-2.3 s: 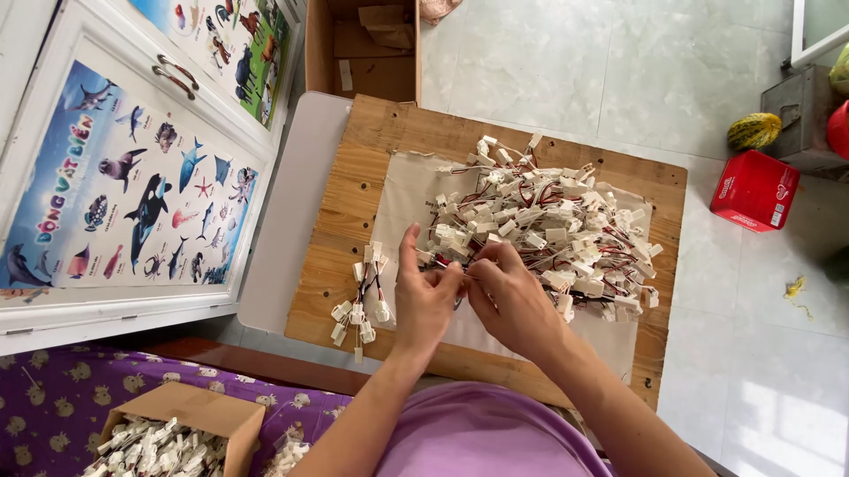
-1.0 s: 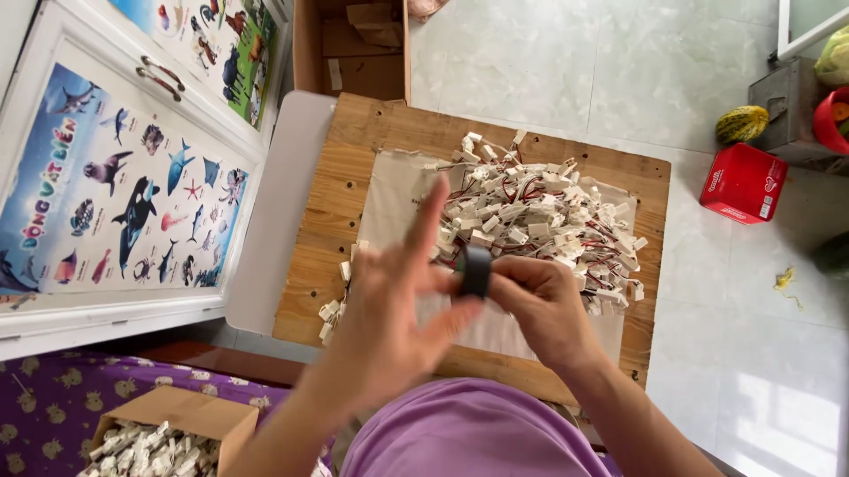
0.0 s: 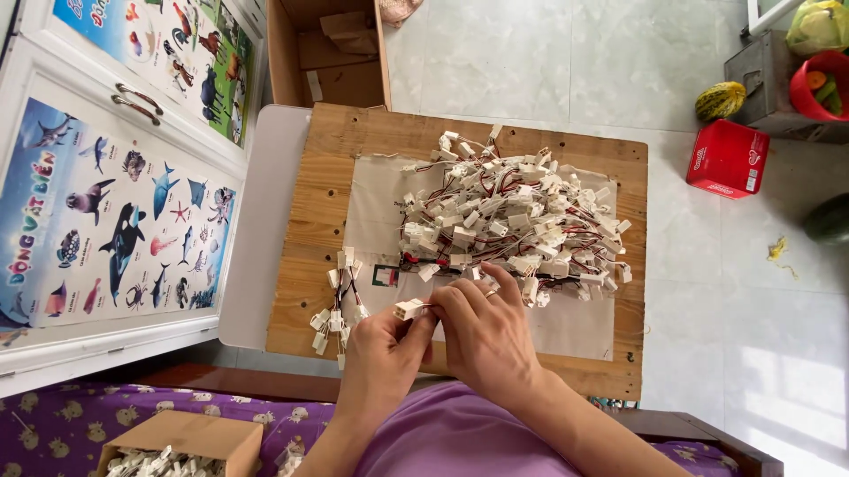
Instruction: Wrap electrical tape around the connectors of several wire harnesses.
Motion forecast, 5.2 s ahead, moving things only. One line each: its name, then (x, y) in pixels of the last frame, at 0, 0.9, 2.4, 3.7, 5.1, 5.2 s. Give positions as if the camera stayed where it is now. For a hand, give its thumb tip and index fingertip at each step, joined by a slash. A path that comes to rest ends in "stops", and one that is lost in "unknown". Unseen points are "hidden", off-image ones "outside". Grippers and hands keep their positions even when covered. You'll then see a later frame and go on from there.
black electrical tape roll: hidden (353, 282) (363, 253) (429, 274) (430, 306) (425, 315)
wire harness with white connectors: (430, 307) (404, 319) hidden hidden hidden hidden
wire harness with white connectors: hidden hidden (411, 263) (422, 262) (433, 296) (434, 296)
left hand: (430, 315)/(431, 316) (389, 283)/(373, 263) (390, 253)/(371, 236) (399, 251)/(368, 220) (435, 316)/(429, 264) (437, 310)/(433, 282)
right hand: (440, 309)/(437, 300) (430, 324)/(409, 303) (430, 272)/(433, 269) (442, 278)/(437, 266) (442, 307)/(433, 286) (443, 302)/(433, 283)

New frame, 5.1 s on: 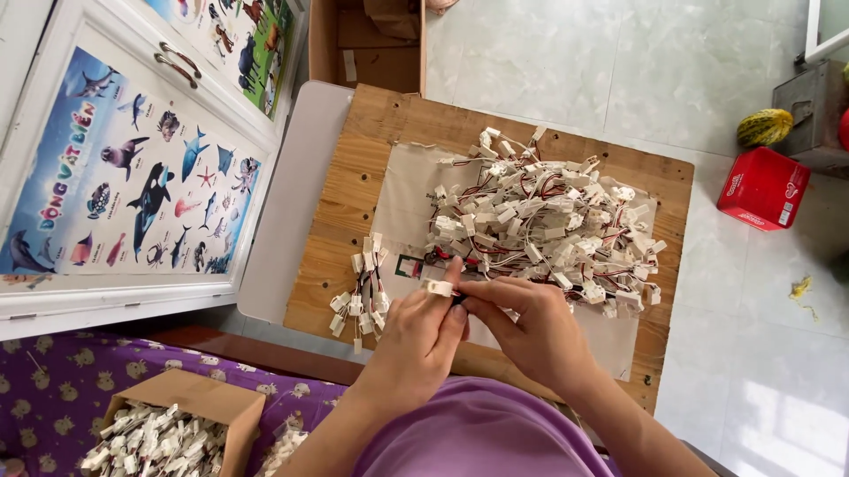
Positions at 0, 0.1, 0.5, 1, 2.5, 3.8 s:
black electrical tape roll: (456, 302) (450, 311) (440, 340) (411, 266) (398, 239) (452, 283)
left hand: (461, 313)/(460, 261) (464, 307)/(462, 278) (455, 301)/(463, 318) (423, 270)/(420, 245) (428, 238)/(412, 224) (450, 258)/(412, 211)
right hand: (469, 305)/(461, 283) (470, 300)/(462, 280) (472, 311)/(462, 298) (469, 291)/(452, 286) (452, 261)/(456, 253) (469, 278)/(467, 269)

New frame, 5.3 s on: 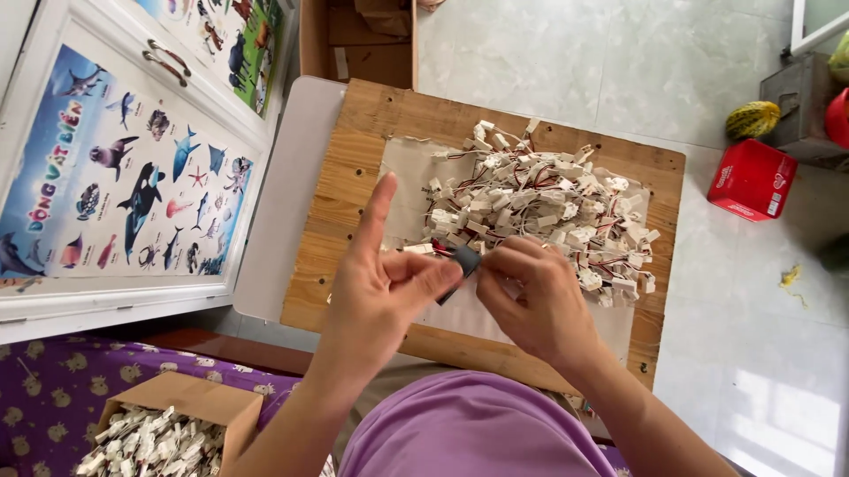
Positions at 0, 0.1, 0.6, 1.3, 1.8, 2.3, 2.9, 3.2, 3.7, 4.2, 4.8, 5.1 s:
black electrical tape roll: (458, 272) (466, 280) (455, 301) (479, 297) (449, 314) (436, 343) (430, 253) (387, 273) (392, 241) (393, 236) (442, 280) (445, 284)
wire harness with white connectors: (454, 253) (464, 254) (453, 265) (468, 264) (453, 284) (440, 323) (461, 283) (434, 288) hidden hidden hidden hidden
wire harness with white connectors: hidden hidden hidden hidden hidden hidden hidden hidden (469, 235) (438, 251) (445, 258) (449, 259)
left hand: (450, 264)/(390, 183) (459, 303)/(389, 202) (452, 323)/(413, 285) (469, 321)/(460, 284) (456, 316)/(451, 267) (446, 296)/(460, 303) (459, 261)/(448, 241) (421, 277)/(403, 257) (438, 247)/(411, 224) (422, 236)/(404, 223) (444, 278)/(396, 212) (450, 273)/(403, 211)
right hand: (485, 275)/(484, 275) (491, 267)/(489, 263) (483, 268)/(477, 275) (501, 266)/(490, 276) (464, 297)/(458, 278) (457, 319)/(447, 300) (468, 300)/(457, 291) (441, 302)/(427, 288) (473, 251)/(473, 236) (450, 265)/(456, 255) (463, 281)/(460, 279) (463, 283)/(460, 283)

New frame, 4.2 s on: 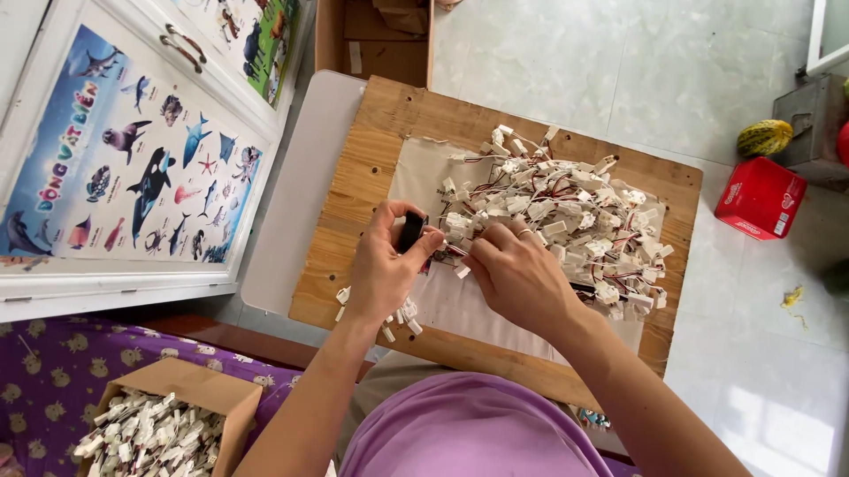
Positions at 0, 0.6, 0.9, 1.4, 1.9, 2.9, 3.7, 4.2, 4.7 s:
black electrical tape roll: (410, 232) (457, 279) (460, 282) (452, 287) (474, 265) (483, 291) (488, 288) (476, 306) (466, 323)
wire harness with white connectors: (454, 249) (461, 256) (464, 258) (462, 255) (471, 259) (480, 288) (485, 268) (493, 276) (495, 264)
left hand: (439, 233)/(421, 219) (460, 277)/(414, 208) (465, 272)/(421, 207) (450, 264)/(411, 209) (471, 293)/(408, 197) (428, 219)/(464, 213) (473, 291)/(430, 237) (494, 290)/(499, 257) (472, 292)/(485, 301)
right hand: (466, 264)/(472, 254) (477, 281)/(474, 279) (477, 283)/(474, 283) (478, 271)/(476, 266) (501, 270)/(491, 270) (506, 298)/(497, 302) (521, 278)/(505, 280) (497, 283)/(492, 266) (512, 275)/(506, 260)

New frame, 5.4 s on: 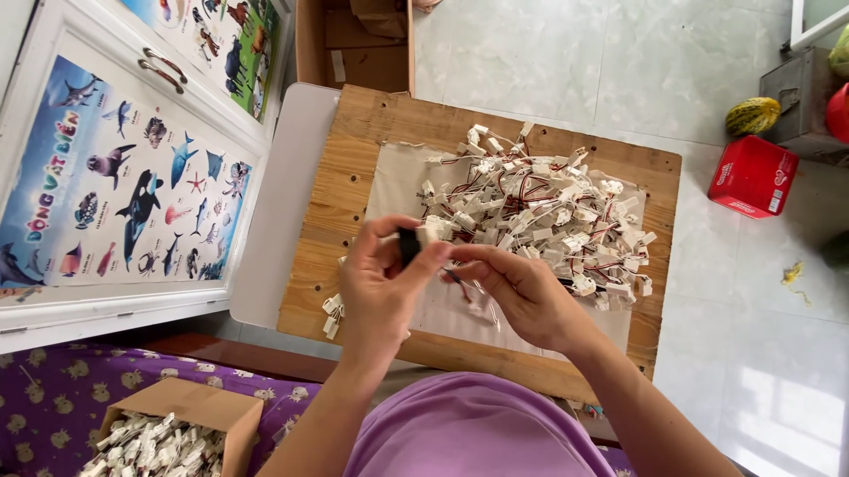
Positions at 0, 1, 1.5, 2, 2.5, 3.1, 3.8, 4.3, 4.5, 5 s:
black electrical tape roll: (409, 246) (387, 236) (394, 233) (432, 253) (444, 283) (441, 295) (376, 258) (458, 290) (391, 252) (381, 254)
wire harness with white connectors: (452, 272) (432, 262) (436, 267) (440, 281) (439, 299) (428, 325) hidden hidden hidden hidden
wire harness with white connectors: hidden hidden hidden hidden hidden hidden (526, 281) (489, 301) (451, 262) (431, 254)
left hand: (439, 247)/(419, 230) (417, 234)/(393, 218) (419, 235)/(402, 210) (466, 290)/(449, 237) (463, 298)/(462, 270) (463, 318)/(460, 295) (434, 279)/(389, 243) (490, 307)/(476, 275) (427, 258)/(407, 238) (407, 255)/(394, 238)
right hand: (476, 269)/(453, 255) (463, 315)/(461, 309) (475, 302)/(469, 303) (480, 294)/(477, 290) (494, 279)/(488, 284) (489, 275)/(478, 273) (554, 247)/(535, 246) (540, 252)/(557, 199) (468, 275)/(460, 271) (446, 263)/(445, 257)

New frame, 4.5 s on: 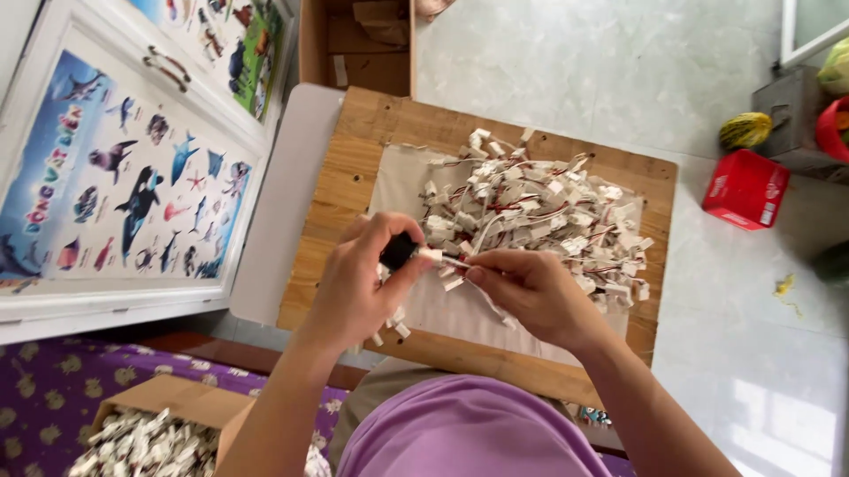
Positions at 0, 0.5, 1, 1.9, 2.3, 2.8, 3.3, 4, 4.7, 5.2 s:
black electrical tape roll: (398, 250) (386, 253) (445, 281) (445, 277) (466, 253) (463, 278) (453, 298) (436, 356) (383, 274) (377, 231)
wire harness with white connectors: (456, 262) (436, 254) (447, 262) (446, 255) (464, 277) (449, 297) (453, 281) (428, 309) (419, 315) hidden
left hand: (434, 258)/(414, 238) (412, 255)/(399, 238) (446, 280)/(403, 213) (442, 244)/(392, 211) (458, 224)/(399, 158) (387, 216)/(412, 179) (462, 316)/(449, 262) (443, 321)/(442, 324) (420, 276)/(403, 257) (414, 230)/(390, 216)
right hand: (473, 276)/(464, 271) (451, 264)/(449, 258) (465, 278)/(468, 282) (460, 270)/(463, 259) (475, 292)/(473, 296) (474, 316)/(469, 318) (474, 302)/(477, 290) (455, 314)/(449, 309) (434, 314)/(421, 301) (509, 211)/(505, 195)

